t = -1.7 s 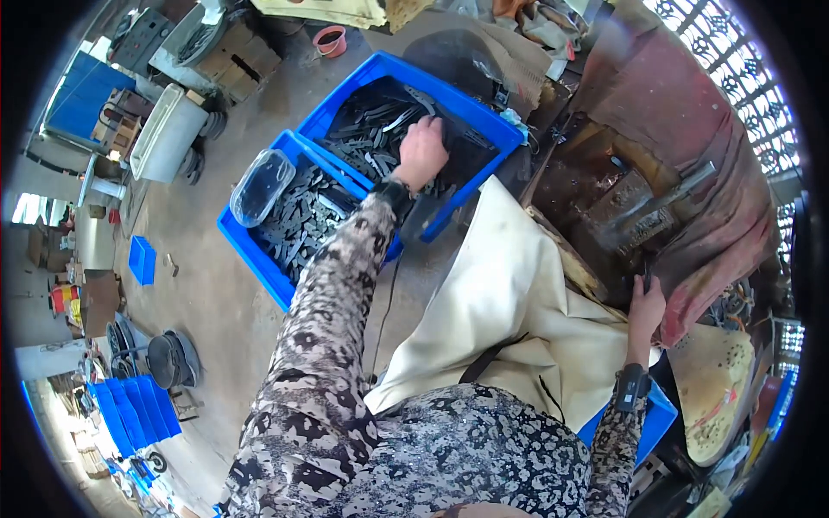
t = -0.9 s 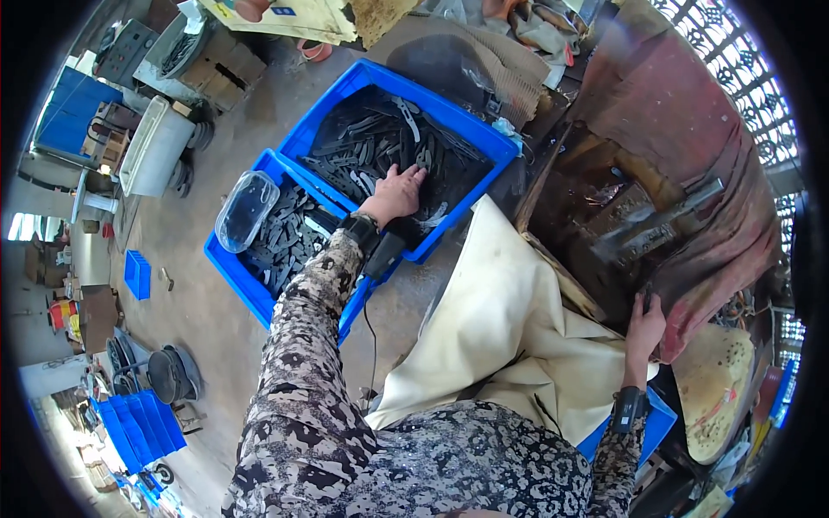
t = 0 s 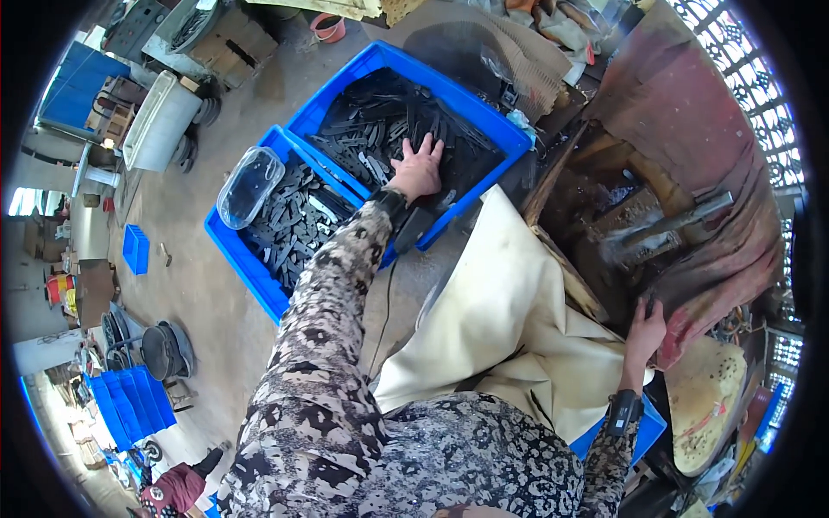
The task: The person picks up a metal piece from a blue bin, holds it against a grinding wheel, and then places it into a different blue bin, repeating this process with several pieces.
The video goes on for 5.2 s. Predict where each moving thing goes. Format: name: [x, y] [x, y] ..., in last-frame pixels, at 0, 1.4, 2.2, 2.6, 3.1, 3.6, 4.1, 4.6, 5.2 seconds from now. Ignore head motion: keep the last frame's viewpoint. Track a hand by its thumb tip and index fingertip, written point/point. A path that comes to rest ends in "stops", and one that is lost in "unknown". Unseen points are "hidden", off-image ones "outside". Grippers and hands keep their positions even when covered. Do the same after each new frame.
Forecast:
bunch of dark metal blades: [649, 300] [651, 295] [651, 297] [650, 298] [646, 302] [705, 264] [728, 179] [726, 187] [720, 168]
hinged grinding jig with lever handle: [652, 231] [652, 231] [652, 231] [652, 231] [652, 231] [652, 231] [657, 230] [652, 228] [644, 212]
dark metal blade: hidden hidden hidden hidden [428, 101] [388, 161] [437, 222] [551, 170] hidden
left hand: [434, 177]/[437, 145] [296, 244]/[290, 244] [287, 253]/[275, 241] [428, 137]/[437, 126] [455, 126]/[455, 124] [379, 138]/[388, 141] [444, 194]/[449, 188] [532, 210]/[541, 176] [582, 225]/[588, 217]
right hand: [645, 299]/[649, 304] [645, 294]/[649, 295] [646, 296]/[650, 298] [645, 295]/[650, 297] [641, 300]/[648, 302] [694, 254]/[698, 253] [717, 170]/[728, 180] [719, 180]/[727, 182] [712, 167]/[719, 173]

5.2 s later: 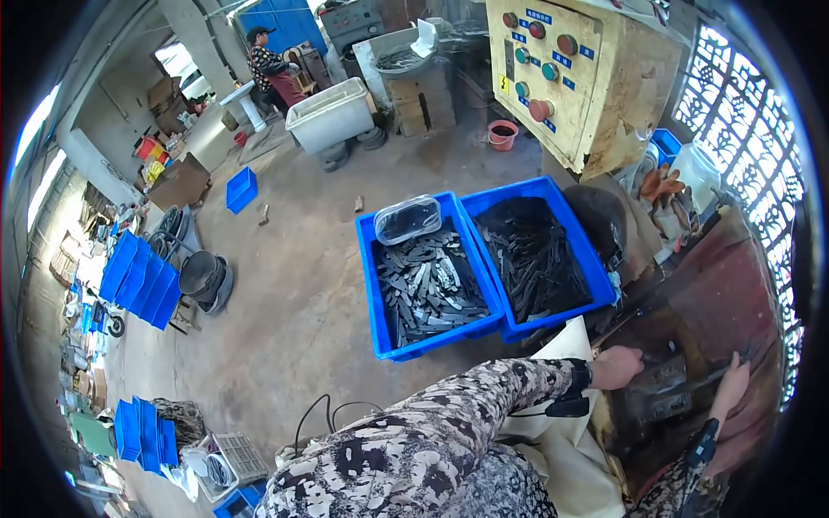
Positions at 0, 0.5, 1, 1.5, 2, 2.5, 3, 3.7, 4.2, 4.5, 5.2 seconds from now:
bunch of dark metal blades: [745, 356] [742, 355] [743, 354] [732, 387] [587, 472] [624, 492] [633, 491] [641, 475] [637, 479] [641, 473] [646, 472]
hinged grinding jig with lever handle: [674, 387] [670, 386] [669, 389] [668, 413] [635, 436] [626, 437] stops
dark metal blade: hidden hidden hidden hidden [644, 377] [639, 375] [654, 386] [635, 462] hidden hidden hidden
left hand: [626, 376]/[632, 372] [623, 377]/[624, 372] [625, 374]/[625, 370] [624, 375]/[627, 372] [634, 374]/[640, 376] [625, 365]/[622, 360] [635, 393]/[630, 395] [624, 457]/[630, 453] [634, 436]/[639, 434] [620, 475]/[612, 475] [621, 465]/[623, 460]
right hand: [738, 354]/[743, 362] [737, 353]/[741, 362] [737, 352]/[740, 363] [724, 386]/[729, 390] [592, 466]/[611, 467] [622, 487]/[628, 471] [632, 486]/[635, 474] [655, 468]/[654, 457] [648, 473]/[638, 465] [654, 471]/[641, 465] [658, 464]/[647, 464]

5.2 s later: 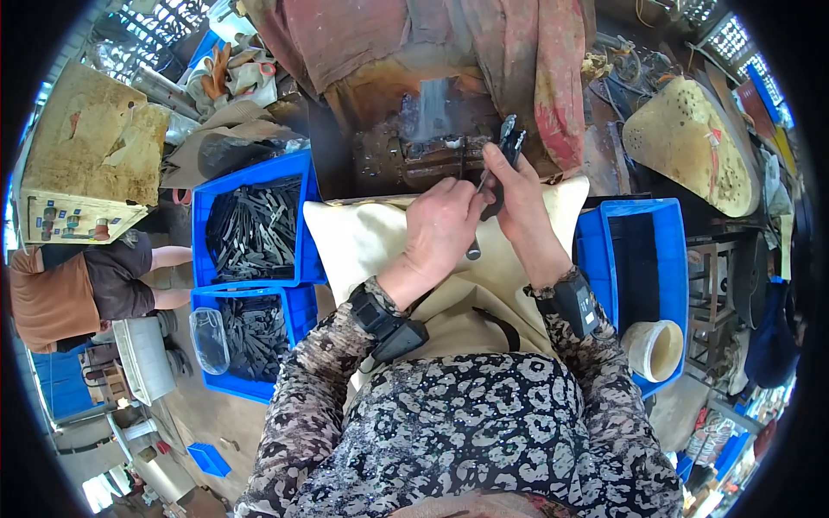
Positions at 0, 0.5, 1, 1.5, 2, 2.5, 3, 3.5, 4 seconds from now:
bunch of dark metal blades: [503, 162] [496, 176] [473, 252] [473, 250] [479, 253] [513, 187] [450, 5] outside [454, 92]
hinged grinding jig with lever handle: [451, 171] [451, 171] [450, 178] [449, 177] [456, 182] [464, 147] [444, 95] [448, 93] [433, 94]
dark metal blade: [482, 185] [399, 118] [433, 140] [434, 139] [445, 145] hidden hidden hidden hidden
left hand: [473, 199]/[468, 195] [382, 141]/[395, 119] [399, 151]/[424, 139] [405, 149]/[430, 138] [414, 149]/[436, 139] [390, 142]/[387, 128] [383, 159]/[381, 155] [382, 162]/[382, 157] [409, 147]/[403, 151]
right hand: [496, 144]/[492, 159] [477, 193]/[481, 198] [456, 274]/[462, 240] [454, 272]/[464, 240] [461, 261]/[469, 238] [492, 186]/[497, 171] [436, 12]/[446, 11] [431, 7]/[444, 7] [441, 112]/[449, 111]

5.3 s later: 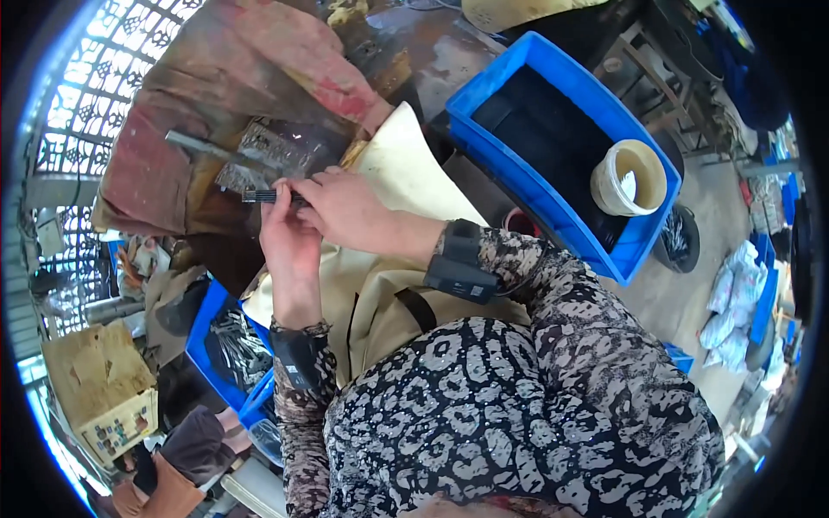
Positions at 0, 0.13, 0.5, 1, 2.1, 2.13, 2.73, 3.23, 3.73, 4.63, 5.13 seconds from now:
bunch of dark metal blades: [272, 197] [276, 192] [337, 158] [344, 176] [337, 176] [335, 176] [326, 193] [310, 209] [319, 210] [173, 118] [159, 130]
left hand: [280, 187]/[283, 183] [291, 184]/[292, 179] [337, 183]/[343, 160] [335, 170]/[348, 169] [331, 179]/[342, 167] [329, 180]/[340, 168] [329, 202]/[334, 190] [319, 214]/[325, 209] [322, 204]/[328, 192] [251, 241]/[249, 239] [265, 237]/[260, 232]
right hand: [306, 210]/[302, 185] [307, 210]/[300, 182] [363, 176]/[350, 171] [371, 202]/[370, 180] [356, 200]/[351, 181] [354, 200]/[349, 182] [343, 214]/[337, 182] [325, 229]/[317, 202] [334, 228]/[334, 200] [174, 137]/[188, 115] [163, 147]/[180, 124]

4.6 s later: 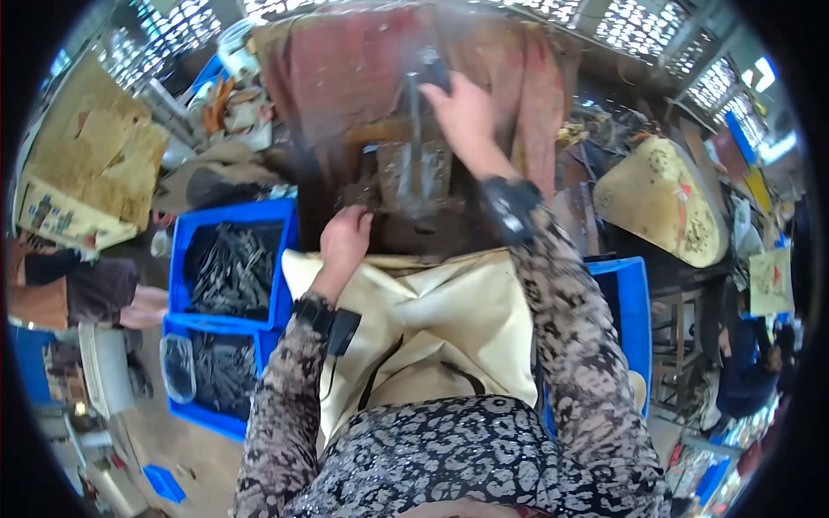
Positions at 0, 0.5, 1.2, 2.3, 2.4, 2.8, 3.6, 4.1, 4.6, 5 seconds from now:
bunch of dark metal blades: [435, 73] [400, 58] [414, 92] [450, 244] [465, 222] [463, 196] hidden hidden hidden hidden
hinged grinding jig with lever handle: [414, 158] [413, 158] [417, 175] [419, 239] stops
dark metal blade: hidden hidden hidden [379, 189] [392, 176] [435, 216] hidden hidden hidden hidden
left hand: [368, 215]/[365, 210] [374, 221]/[370, 212] [357, 173]/[356, 162] [362, 219]/[360, 222] [376, 210]/[374, 215] [430, 252]/[429, 248] [244, 293]/[246, 292] [248, 288]/[248, 290] [250, 288]/[249, 291] [224, 271]/[226, 268]
right hand: [424, 86]/[442, 84] [390, 73]/[416, 75] [404, 108]/[425, 110] [443, 266]/[443, 263] [458, 233]/[449, 236] [446, 202]/[440, 206] [510, 228]/[508, 227] [508, 231]/[507, 232] [506, 234]/[508, 234] [485, 217]/[482, 208]

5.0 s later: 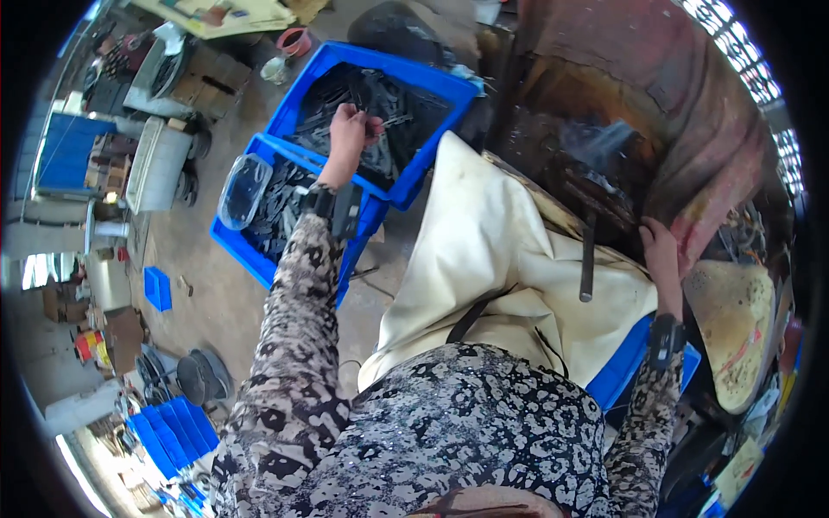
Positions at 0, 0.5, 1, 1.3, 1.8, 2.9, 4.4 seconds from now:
hinged grinding jig with lever handle: [592, 210] [596, 216] [596, 215] [615, 188] [623, 149] [619, 142] [625, 157]
dark metal blade: [359, 104] [588, 155] [592, 168] hidden hidden hidden hidden
left hand: [365, 114]/[369, 112] [563, 144]/[578, 145] [560, 150]/[580, 158] [502, 90]/[519, 83] [362, 141]/[359, 141] [366, 133]/[371, 129] [349, 82]/[343, 86]
right hand: [645, 229]/[645, 220] [564, 284]/[585, 260] [567, 271]/[583, 260] [610, 210]/[621, 207] [664, 84]/[668, 98] [654, 73]/[669, 96] [580, 215]/[583, 218]

